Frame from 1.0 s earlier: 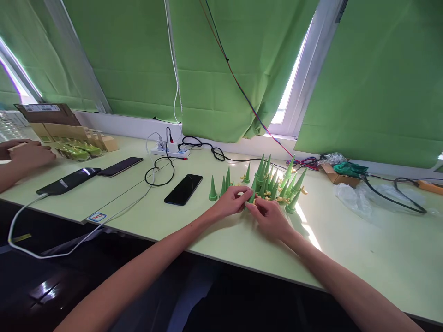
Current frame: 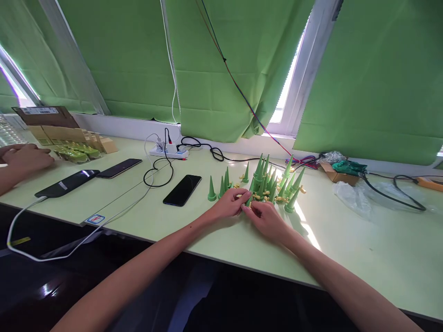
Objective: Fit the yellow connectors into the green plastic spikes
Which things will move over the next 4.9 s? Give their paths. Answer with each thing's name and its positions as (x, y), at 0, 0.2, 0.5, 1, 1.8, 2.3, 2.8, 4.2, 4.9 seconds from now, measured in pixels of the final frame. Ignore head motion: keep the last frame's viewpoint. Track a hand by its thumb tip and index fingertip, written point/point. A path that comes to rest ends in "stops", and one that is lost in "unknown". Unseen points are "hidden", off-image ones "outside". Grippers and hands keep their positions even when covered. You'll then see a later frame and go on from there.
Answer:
small yellow connector: hidden hidden hidden hidden (253, 204) (253, 204) (253, 204) (254, 195) (254, 196)
left hand: (253, 193)/(242, 205) (253, 194)/(243, 206) (254, 194)/(242, 205) (253, 193)/(245, 206) (252, 193)/(242, 200) (252, 196)/(242, 203) (251, 189)/(247, 194) (257, 206)/(253, 202) (254, 201)/(256, 200)
right hand: (244, 208)/(259, 218) (244, 208)/(259, 218) (244, 208)/(258, 219) (244, 207)/(259, 218) (257, 195)/(259, 205) (257, 206)/(253, 205) (256, 207)/(255, 207) (255, 196)/(258, 201) (258, 193)/(259, 203)

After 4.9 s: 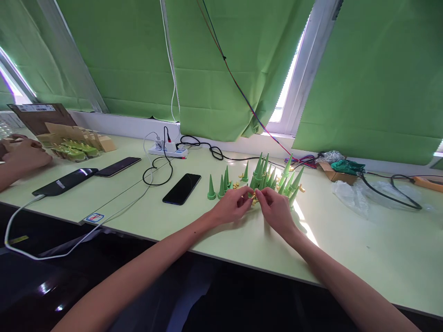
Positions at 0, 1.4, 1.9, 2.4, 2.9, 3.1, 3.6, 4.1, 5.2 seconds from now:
green plastic spike: (244, 200) (245, 201) (245, 201) (245, 195) (241, 188) (240, 187) (240, 187) (241, 188) (244, 188)
left hand: (254, 200)/(255, 199) (252, 193)/(251, 198) (247, 186)/(240, 181) (252, 198)/(246, 202) (247, 186)/(246, 192) (247, 182)/(245, 190) (247, 182)/(247, 190) (247, 183)/(247, 190) (256, 195)/(252, 192)
right hand: (257, 191)/(259, 202) (254, 191)/(257, 204) (256, 192)/(257, 197) (257, 192)/(259, 194) (257, 192)/(257, 195) (256, 193)/(257, 197) (254, 196)/(254, 198) (252, 200)/(252, 199) (256, 194)/(257, 195)

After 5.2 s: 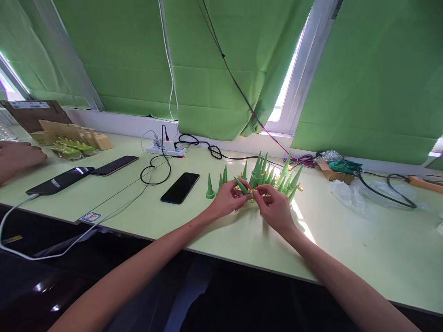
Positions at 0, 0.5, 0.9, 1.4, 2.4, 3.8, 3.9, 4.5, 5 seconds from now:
green plastic spike: (242, 187) (244, 191) (244, 193) (244, 195) stops
left hand: (254, 194)/(250, 191) (250, 195)/(251, 193) (251, 196)/(253, 196) (252, 196)/(254, 196) stops
right hand: (254, 193)/(255, 194) (255, 192)/(255, 192) (255, 191)/(254, 195) (255, 189)/(256, 199) (255, 190)/(260, 204) (255, 190)/(260, 202) (255, 190)/(262, 203) (255, 191)/(255, 196) (256, 190)/(265, 204)

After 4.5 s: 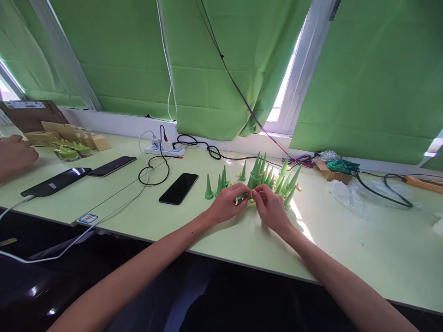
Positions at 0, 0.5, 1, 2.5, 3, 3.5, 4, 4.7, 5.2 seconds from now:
right hand: (254, 192)/(254, 197) (255, 190)/(264, 205) (254, 192)/(254, 200) (252, 193)/(253, 200) (253, 192)/(257, 203) (252, 192)/(255, 202) (252, 193)/(256, 203) (252, 192)/(254, 196) (254, 191)/(261, 205)

